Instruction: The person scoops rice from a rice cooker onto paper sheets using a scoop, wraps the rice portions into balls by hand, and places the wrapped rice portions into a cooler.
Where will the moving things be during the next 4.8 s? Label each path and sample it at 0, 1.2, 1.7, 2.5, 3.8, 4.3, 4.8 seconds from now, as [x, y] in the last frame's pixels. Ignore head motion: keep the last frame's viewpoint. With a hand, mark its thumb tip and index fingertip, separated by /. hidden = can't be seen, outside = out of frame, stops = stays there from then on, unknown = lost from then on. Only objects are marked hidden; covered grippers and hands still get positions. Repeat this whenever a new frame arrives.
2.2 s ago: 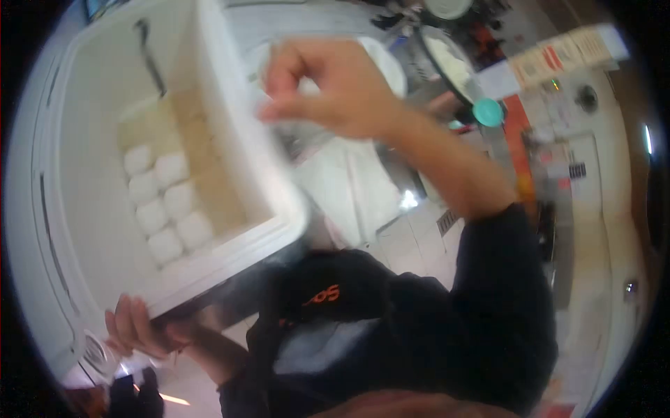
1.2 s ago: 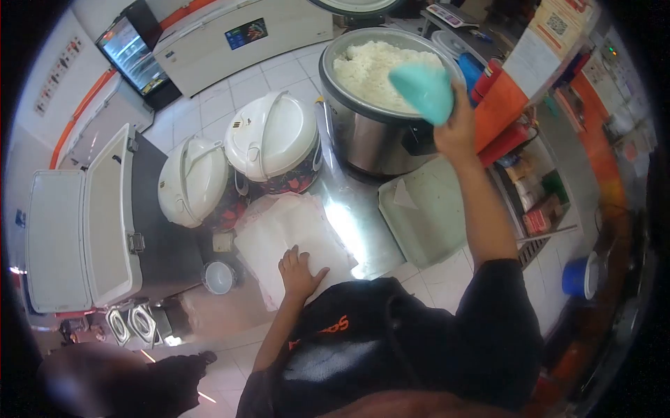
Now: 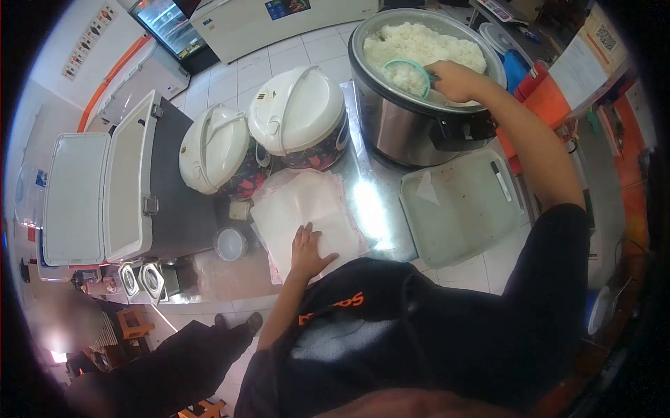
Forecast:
teal plastic rice scoop: [408, 77] [390, 214] [374, 244] [361, 277] [369, 263] stops
white paper wrapper with rice portion: [306, 217] [306, 217] [306, 217] [300, 230] [287, 234] stops
left hand: [336, 255]/[319, 232] [337, 244]/[330, 227] [329, 242]/[329, 238] [341, 239]/[344, 240] [287, 258]/[286, 257] [289, 276]/[296, 252] [321, 273]/[317, 246]
right hand: [435, 84]/[429, 79] [407, 232]/[406, 232] [392, 258]/[393, 265] [384, 284]/[385, 287] [378, 277]/[378, 279] [377, 278]/[378, 282] unknown

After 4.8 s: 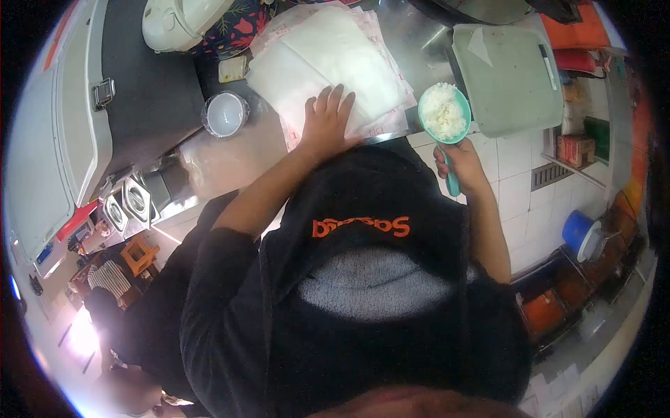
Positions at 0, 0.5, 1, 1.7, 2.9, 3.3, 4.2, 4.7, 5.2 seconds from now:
teal plastic rice scoop: [443, 116] [441, 118] [442, 120] [444, 122] [320, 75] outside outside stops
white paper wrapper with rice portion: [312, 79] [316, 78] [316, 74] [327, 79] [320, 89] [320, 89] [330, 79] stops
left hand: [356, 132]/[351, 95] [342, 128]/[341, 98] [324, 121]/[327, 98] [358, 117]/[371, 96] [321, 128]/[288, 80] [327, 143]/[307, 101] [323, 139]/[321, 137] [316, 134]/[314, 136] [322, 139]/[318, 137]

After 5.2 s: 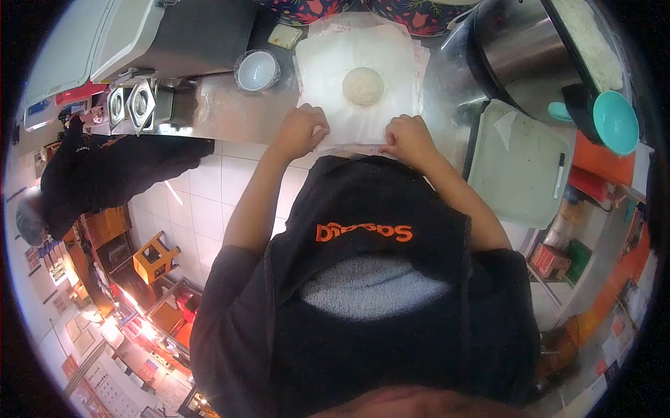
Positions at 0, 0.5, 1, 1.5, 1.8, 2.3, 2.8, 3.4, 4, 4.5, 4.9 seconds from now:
white paper wrapper with rice portion: [362, 88] [363, 88] [363, 88] [365, 90] [361, 103] [359, 99] [349, 104] [365, 105] [364, 107] [360, 105] [317, 115]
left hand: [327, 136]/[325, 132] [340, 136]/[341, 135] [343, 138]/[339, 133] [311, 133]/[315, 127] [308, 123]/[311, 124] [353, 132]/[364, 115] [357, 136]/[367, 118] [344, 120]/[343, 116] [346, 116]/[342, 107] [338, 101]/[346, 86] [298, 124]/[306, 53]
right hand: [384, 150]/[394, 143] [386, 151]/[397, 142] [373, 145]/[382, 132] [409, 126]/[407, 125] [404, 114]/[405, 115] [370, 70]/[368, 58] [376, 113]/[376, 110] [393, 100]/[393, 96] [388, 111]/[387, 110] [382, 97]/[378, 87] [314, 103]/[291, 83]

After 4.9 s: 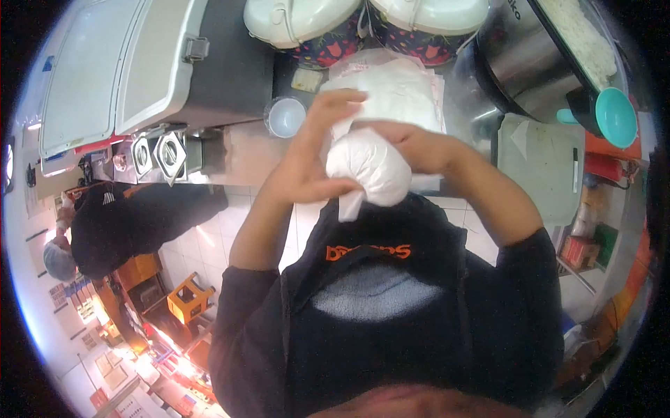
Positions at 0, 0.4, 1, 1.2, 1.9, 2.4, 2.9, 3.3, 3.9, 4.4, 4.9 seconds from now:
teal plastic rice scoop: [615, 117] [615, 117] [615, 117] [615, 117] [615, 117] [615, 117] [615, 117] [602, 104] hidden [569, 46] hidden
white paper wrapper with rice portion: [368, 167] [209, 154] [158, 40] [212, 30] [231, 39] [146, 58] hidden hidden hidden hidden hidden
left hand: [361, 181]/[360, 117] [165, 185]/[147, 139] [118, 131]/[124, 110] [123, 126]/[135, 113] [125, 129]/[131, 116] [135, 126]/[131, 115] [350, 133]/[372, 132] [347, 155]/[357, 116] unknown
right hand: [367, 158]/[342, 140] [192, 165]/[176, 138] [161, 47]/[162, 32] [212, 33]/[213, 22] [223, 37]/[226, 32] outside [596, 153]/[618, 152] [599, 116]/[618, 108] unknown

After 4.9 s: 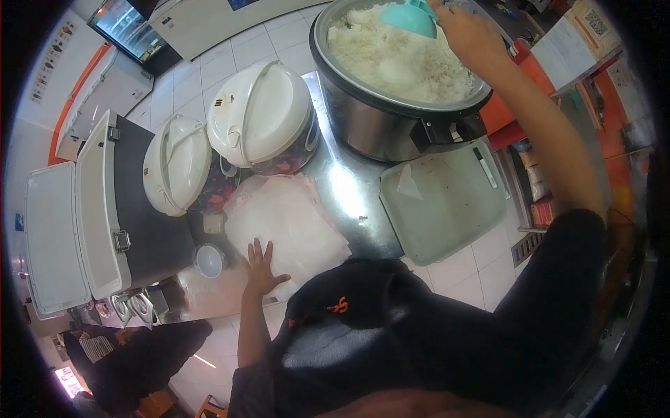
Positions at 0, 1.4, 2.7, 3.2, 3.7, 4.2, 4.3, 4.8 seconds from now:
teal plastic rice scoop: [410, 18] [324, 178] [275, 223] [530, 100] [527, 87] [474, 110] [453, 152] [453, 152]
right hand: [448, 26]/[430, 5] [347, 206]/[340, 199] [276, 235]/[290, 203] [535, 114]/[545, 91] [564, 92]/[547, 58] [499, 123]/[501, 108] [414, 207]/[429, 184] [327, 259]/[324, 256]

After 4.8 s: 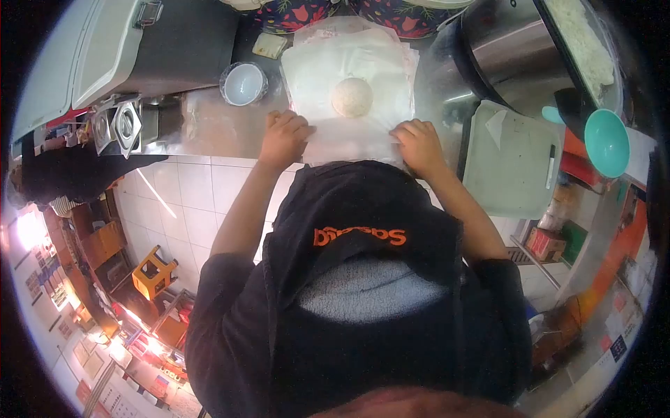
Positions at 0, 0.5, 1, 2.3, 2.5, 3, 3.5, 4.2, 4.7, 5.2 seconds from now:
white paper wrapper with rice portion: [352, 100] [353, 114] [344, 103] [349, 115] [350, 116] [344, 110] [211, 141] [124, 38] [233, 52] [239, 66]
left hand: [308, 142]/[314, 128] [308, 113]/[307, 112] [343, 142]/[355, 121] [332, 131]/[328, 121] [335, 134]/[330, 132] [335, 131]/[339, 97] [163, 162]/[147, 142] [75, 111]/[73, 94] [82, 113]/[87, 90] [81, 111]/[87, 89]
right hand: [396, 143]/[394, 137] [395, 111]/[397, 107] [359, 93]/[359, 88] [375, 126]/[374, 121] [375, 112]/[373, 109] [355, 103]/[353, 96] [171, 135]/[163, 130] [73, 70]/[80, 55] [193, 52]/[210, 44] [215, 51]/[219, 46]

